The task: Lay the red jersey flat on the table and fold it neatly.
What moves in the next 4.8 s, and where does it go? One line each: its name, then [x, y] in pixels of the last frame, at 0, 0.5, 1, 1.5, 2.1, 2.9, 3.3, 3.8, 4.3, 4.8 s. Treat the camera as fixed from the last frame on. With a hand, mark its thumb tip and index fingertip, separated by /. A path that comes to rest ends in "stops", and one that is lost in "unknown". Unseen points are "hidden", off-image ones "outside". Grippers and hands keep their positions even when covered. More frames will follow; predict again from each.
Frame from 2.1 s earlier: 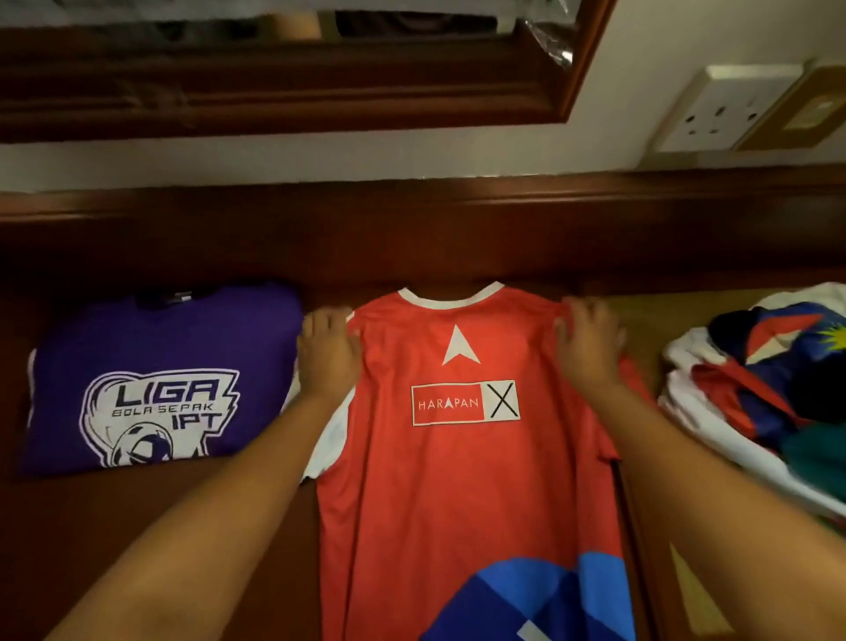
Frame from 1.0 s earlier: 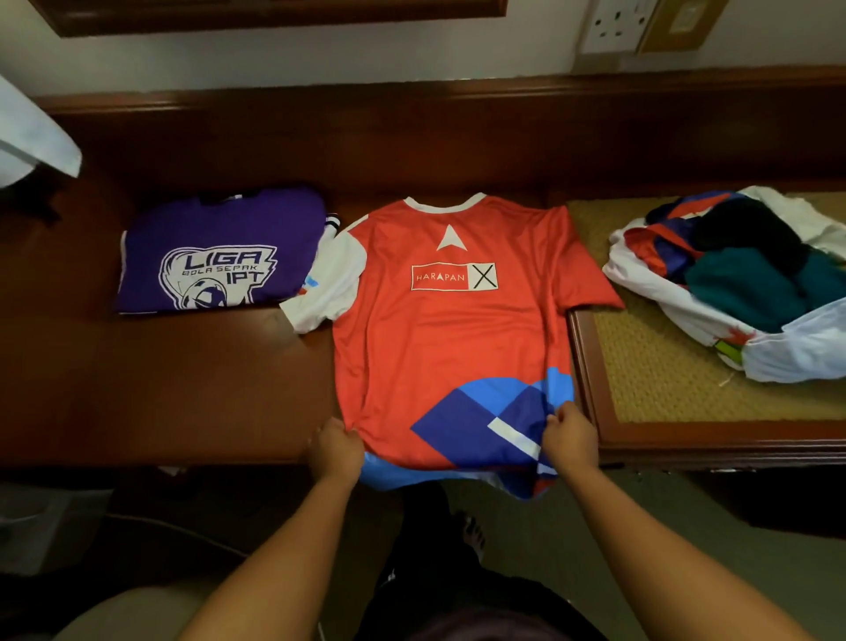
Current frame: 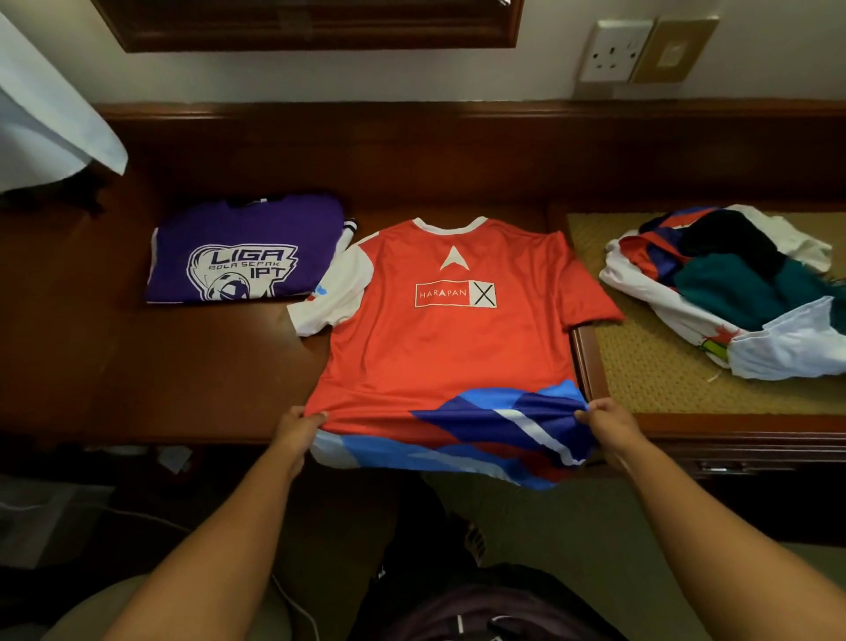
red jersey: [453, 350] [452, 358] [449, 358] [448, 347] [458, 333] [457, 316] [464, 313] [460, 315] [467, 311] [456, 312]
left hand: [324, 416]/[317, 413] [367, 452]/[361, 414] [368, 419]/[355, 391] [378, 337]/[372, 310] [410, 250]/[401, 233] [527, 259]/[529, 236] [528, 254]/[530, 232] [492, 260]/[483, 248] [386, 275]/[371, 262] [289, 266]/[293, 271]
right hand: [576, 417]/[581, 415] [545, 438]/[551, 412] [527, 406]/[535, 390] [495, 337]/[507, 314] [495, 262]/[507, 244] [574, 243]/[572, 242] [649, 191]/[635, 177] [556, 256]/[562, 248] [449, 260]/[448, 255] [430, 272]/[435, 258]

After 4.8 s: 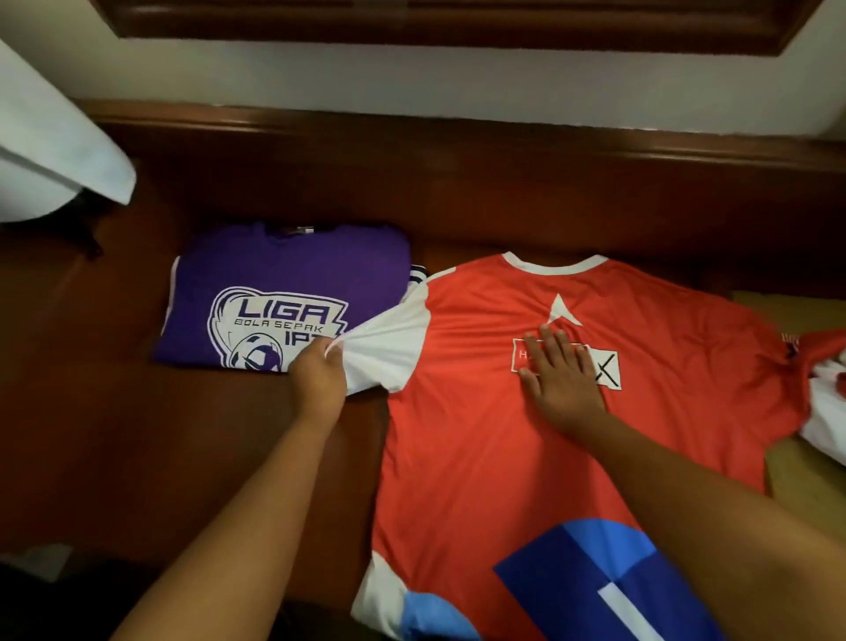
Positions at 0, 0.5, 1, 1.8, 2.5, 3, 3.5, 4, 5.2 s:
red jersey: [562, 447] [570, 446] [559, 437] [554, 439] [557, 438] [548, 439] [544, 441] [539, 436] [542, 467]
left hand: [334, 348]/[338, 352] [318, 371]/[330, 388] [321, 350]/[319, 350] [306, 347]/[307, 358] [308, 298]/[291, 313] [409, 330]/[395, 297] [467, 446]/[458, 408] [378, 595]/[348, 575] outside/[331, 597]
right hand: [525, 369]/[530, 338] [415, 308]/[406, 289] [413, 306]/[401, 297] [349, 276]/[343, 267] [526, 300]/[544, 276] [578, 352]/[593, 329] [604, 459]/[620, 429] outside outside

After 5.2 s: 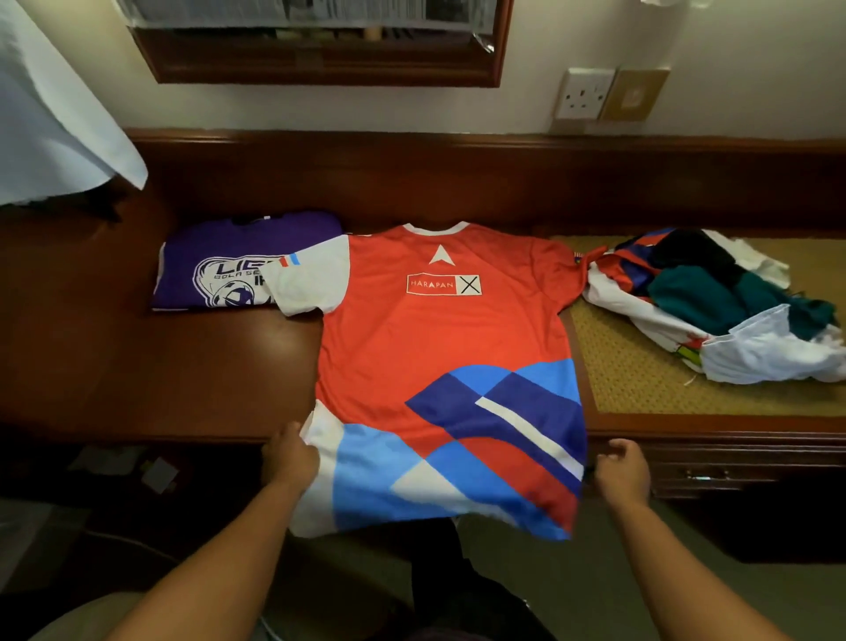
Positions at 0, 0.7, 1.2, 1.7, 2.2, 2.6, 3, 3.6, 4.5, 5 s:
red jersey: [447, 359] [452, 350] [452, 350] [444, 329] [443, 325] [454, 341] [454, 355] [463, 358] stops
left hand: [306, 448]/[297, 429] [353, 379]/[347, 368] [311, 326]/[308, 329] [283, 300]/[289, 307] [290, 296]/[287, 296] [367, 288]/[364, 278] [333, 250]/[343, 245] [348, 237]/[352, 240] [355, 233]/[360, 230] [405, 252]/[406, 252]
right hand: [601, 460]/[607, 447] [471, 376]/[471, 368] [404, 311]/[408, 305] [299, 250]/[301, 245] [290, 254]/[289, 258] [377, 238]/[370, 231] [404, 278]/[407, 288] [406, 264]/[406, 269] [435, 267]/[436, 257] [412, 295]/[409, 295]

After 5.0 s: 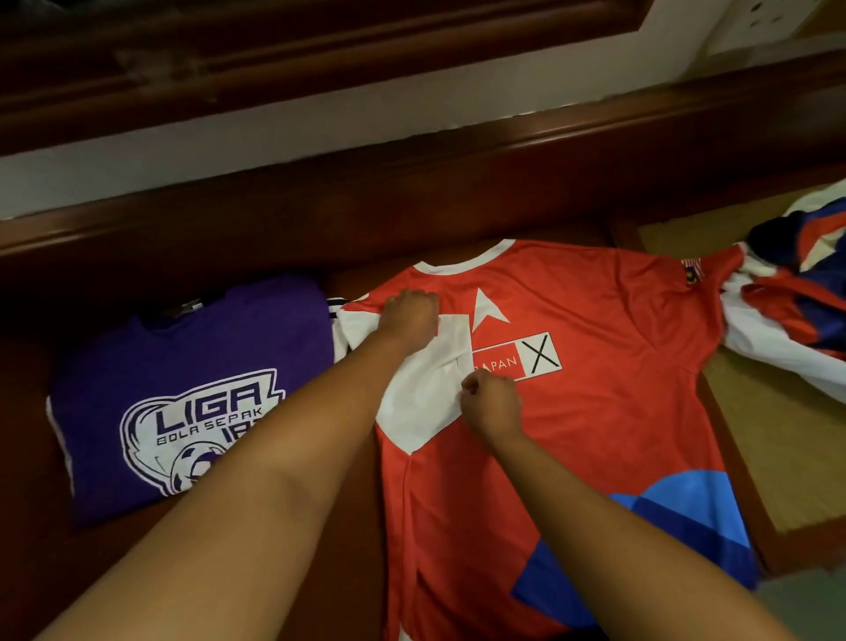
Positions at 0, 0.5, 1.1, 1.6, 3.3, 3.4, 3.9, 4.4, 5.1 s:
red jersey: [535, 430] [542, 433] [545, 434] [548, 439] [570, 510] [571, 496] [567, 487] [559, 450] [558, 457]
left hand: [434, 312]/[431, 305] [446, 308]/[442, 315] [392, 302]/[393, 289] [389, 404]/[369, 365] outside outside [425, 623]/[432, 595] [448, 457]/[418, 433] [442, 398]/[438, 395]
right hand: [466, 390]/[461, 388] [452, 384]/[466, 384] [475, 396]/[472, 378] [454, 408]/[455, 368] [436, 514]/[421, 510] [456, 515]/[442, 498] [481, 573]/[486, 569] [488, 570]/[495, 579] [514, 614]/outside

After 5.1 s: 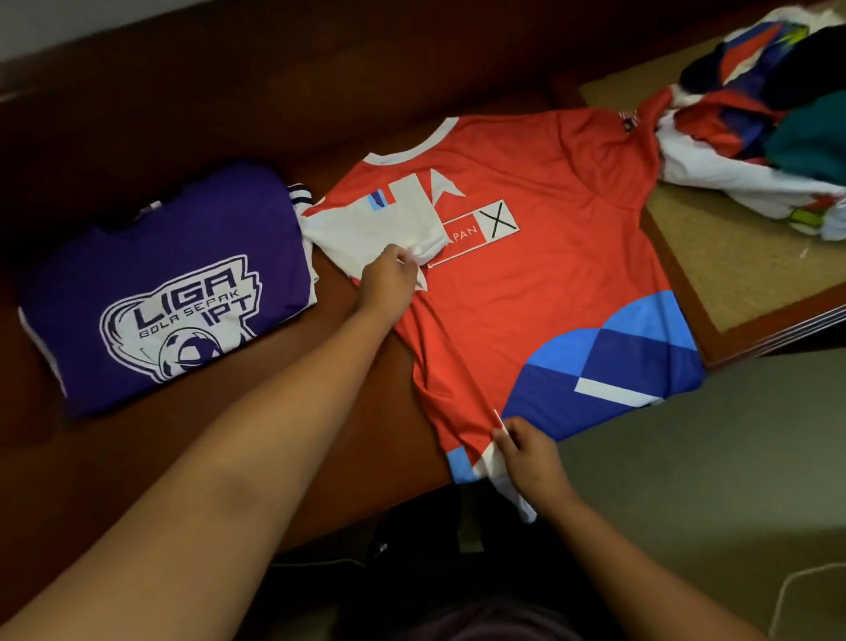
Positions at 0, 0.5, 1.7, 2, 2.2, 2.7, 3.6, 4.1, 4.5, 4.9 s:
red jersey: [522, 293] [531, 295] [540, 325] [539, 325] [542, 329] [544, 325] [538, 299] [539, 273] [554, 264] [516, 285]
left hand: [409, 253]/[405, 257] [447, 386]/[430, 357] [491, 513]/[486, 508] [481, 513]/[495, 517] [464, 521]/[482, 547] [473, 500]/[475, 501] [546, 240]/[540, 237] [604, 138]/[596, 112] [595, 110]/[596, 111] [516, 155]/[531, 152]
right hand: [497, 432]/[503, 448] [551, 483]/[544, 478] [545, 470]/[536, 468] [496, 443]/[494, 438] [517, 425]/[511, 417] [534, 437]/[530, 430] [658, 233]/[652, 238] [638, 177]/[636, 184] [649, 163]/[655, 152] [581, 265]/[547, 253]

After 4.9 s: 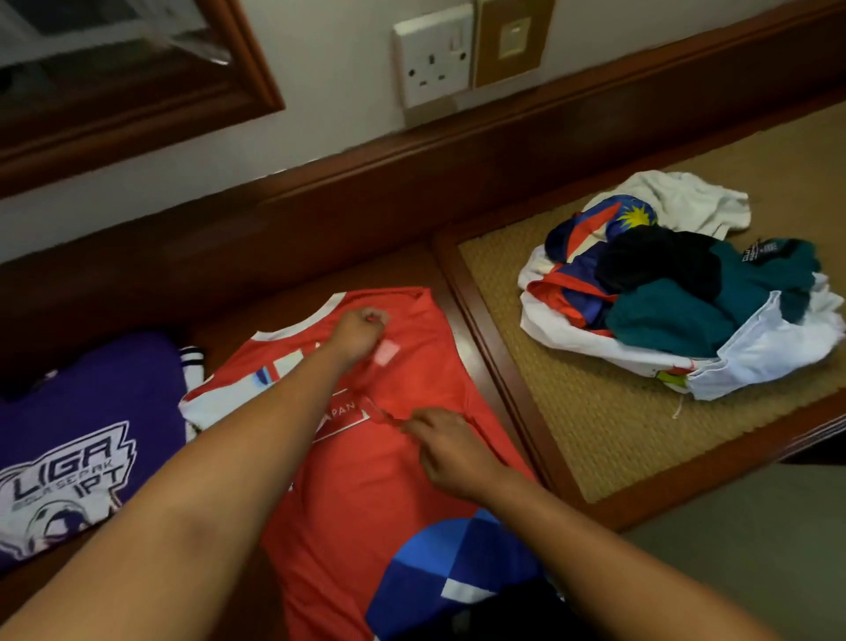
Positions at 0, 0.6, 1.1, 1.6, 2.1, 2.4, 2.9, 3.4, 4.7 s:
red jersey: [377, 456] [379, 462] [379, 460] [373, 461] [361, 462] [359, 462] [361, 475] [372, 489] [362, 486]
left hand: [380, 326]/[392, 324] [357, 365]/[351, 367] [331, 381]/[317, 373] [323, 362]/[318, 363] [300, 363]/[296, 355] [376, 391]/[374, 369] [416, 470]/[424, 438] [465, 485]/[461, 507] [464, 627]/[468, 615]
right hand: [425, 447]/[403, 426] [456, 440]/[449, 411] [428, 372]/[417, 363] [404, 314]/[400, 312] [405, 307]/[396, 289] [448, 416]/[445, 414] [517, 556]/[526, 550] [516, 597]/[514, 588] [497, 599]/[493, 584]

